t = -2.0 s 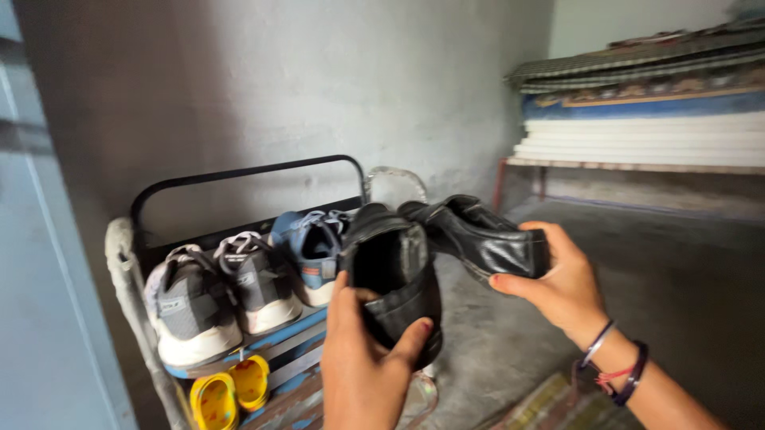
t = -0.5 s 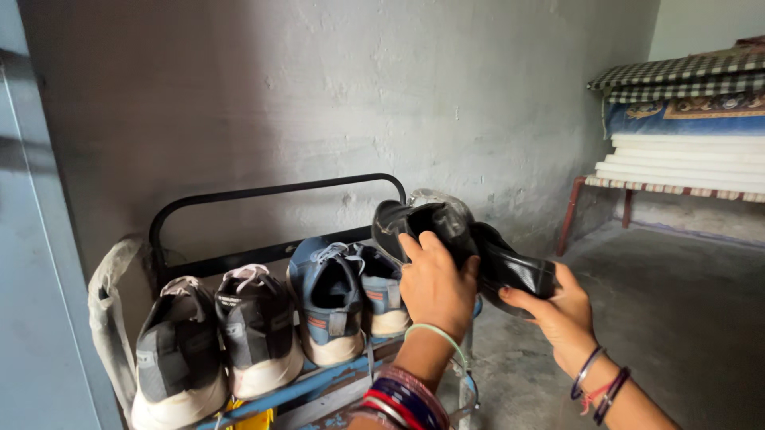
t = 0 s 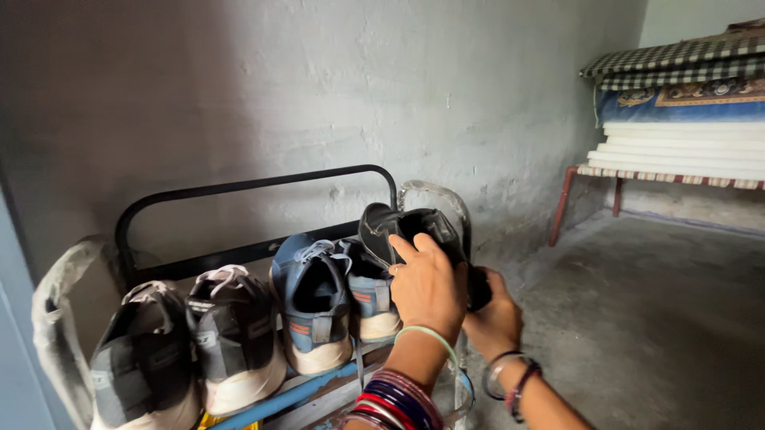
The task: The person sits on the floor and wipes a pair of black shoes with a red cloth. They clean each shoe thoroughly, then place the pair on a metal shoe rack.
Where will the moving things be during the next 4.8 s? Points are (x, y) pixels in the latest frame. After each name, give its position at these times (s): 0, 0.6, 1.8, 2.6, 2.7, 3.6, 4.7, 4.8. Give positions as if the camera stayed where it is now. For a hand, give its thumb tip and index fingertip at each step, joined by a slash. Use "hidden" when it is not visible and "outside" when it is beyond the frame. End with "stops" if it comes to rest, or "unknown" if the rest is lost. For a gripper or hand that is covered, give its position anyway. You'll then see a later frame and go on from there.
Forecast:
black leather shoe: (412, 236) (414, 240) (403, 248) (404, 252) (405, 254) (408, 251) (398, 260) (398, 260)
black leather shoe: (475, 284) (467, 275) (445, 299) (445, 299) (452, 291) (467, 273) (428, 316) (428, 316)
grey sneaker with white sole: (234, 340) (234, 340) (234, 340) (234, 340) (234, 340) (234, 340) (253, 307) (246, 311)
left hand: (462, 266)/(420, 250) (468, 265)/(426, 252) (410, 290)/(386, 279) (414, 320)/(395, 228) (424, 314)/(403, 220) (440, 311)/(431, 240) (239, 323)/(200, 293) (200, 344)/(153, 306)
right hand: (449, 295)/(475, 270) (447, 280)/(471, 254) (413, 286)/(449, 235) (436, 300)/(457, 246) (454, 300)/(477, 253) (452, 293)/(483, 246) (227, 375)/(263, 319) (217, 384)/(268, 319)

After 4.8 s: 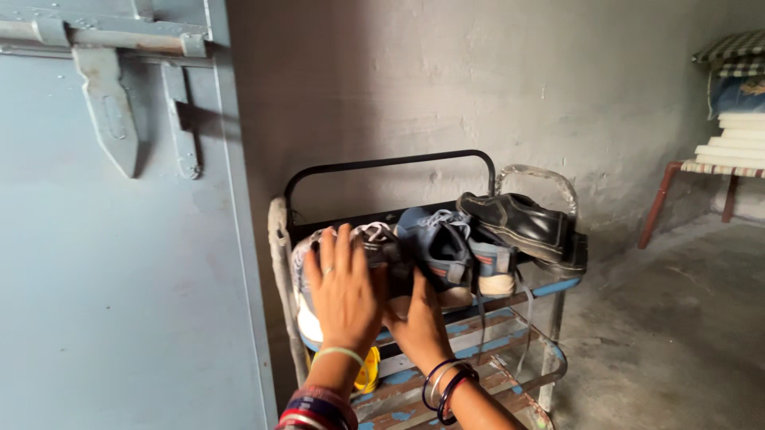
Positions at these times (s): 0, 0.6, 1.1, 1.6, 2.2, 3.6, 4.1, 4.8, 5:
black leather shoe: (519, 223) (519, 223) (519, 223) (519, 223) (519, 223) (517, 224) (527, 222) (524, 199) (518, 200)
black leather shoe: (567, 257) (567, 257) (567, 257) (567, 257) (567, 257) (567, 257) (581, 247) (585, 225) (578, 229)
grey sneaker with white sole: (313, 284) (321, 270) (322, 270) (329, 281) stops
grey sneaker with white sole: (385, 260) (379, 265) (375, 268) (381, 276) stops
blue sneaker: (490, 262) (490, 262) (490, 262) (488, 264) (489, 259) (496, 238) stops
left hand: (381, 267)/(353, 237) (351, 289)/(297, 263) (357, 293)/(294, 261) (461, 289)/(445, 267) (460, 284)/(440, 271) (516, 274)/(494, 215) (577, 252)/(547, 197) (566, 233)/(531, 208) (556, 225)/(522, 206)
right hand: (381, 302)/(414, 261) (375, 294)/(415, 265) (365, 302)/(407, 269) (467, 285)/(524, 266) (477, 283)/(510, 265) (527, 255)/(561, 208) (548, 275)/(589, 234) (553, 260)/(592, 241) (557, 256)/(585, 245)

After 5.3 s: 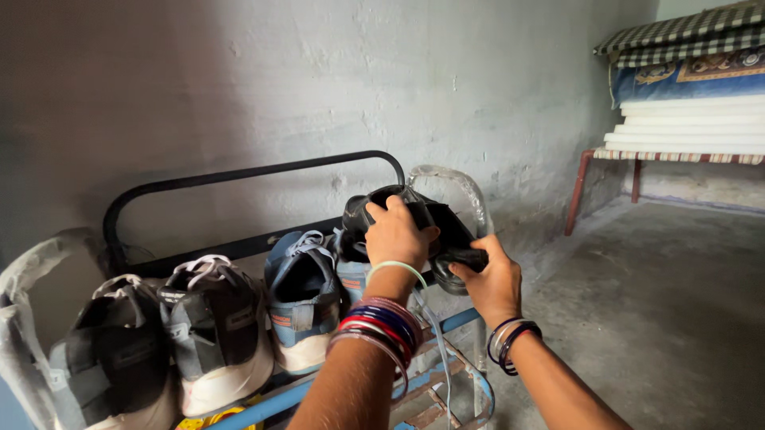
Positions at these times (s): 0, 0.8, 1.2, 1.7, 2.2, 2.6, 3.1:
black leather shoe: (387, 216) (392, 219) (394, 220) (393, 222) (396, 223) (397, 224) (401, 233)
left hand: (436, 232)/(397, 210) (436, 278)/(401, 196) (432, 273)/(399, 209) (431, 276)/(400, 210) (431, 292)/(422, 206) (426, 268)/(409, 207) (427, 298)/(419, 205)
right hand: (452, 262)/(475, 245) (438, 270)/(488, 231) (439, 283)/(484, 229) (445, 260)/(481, 225) (444, 269)/(482, 233) (442, 274)/(484, 231) (443, 277)/(482, 233)

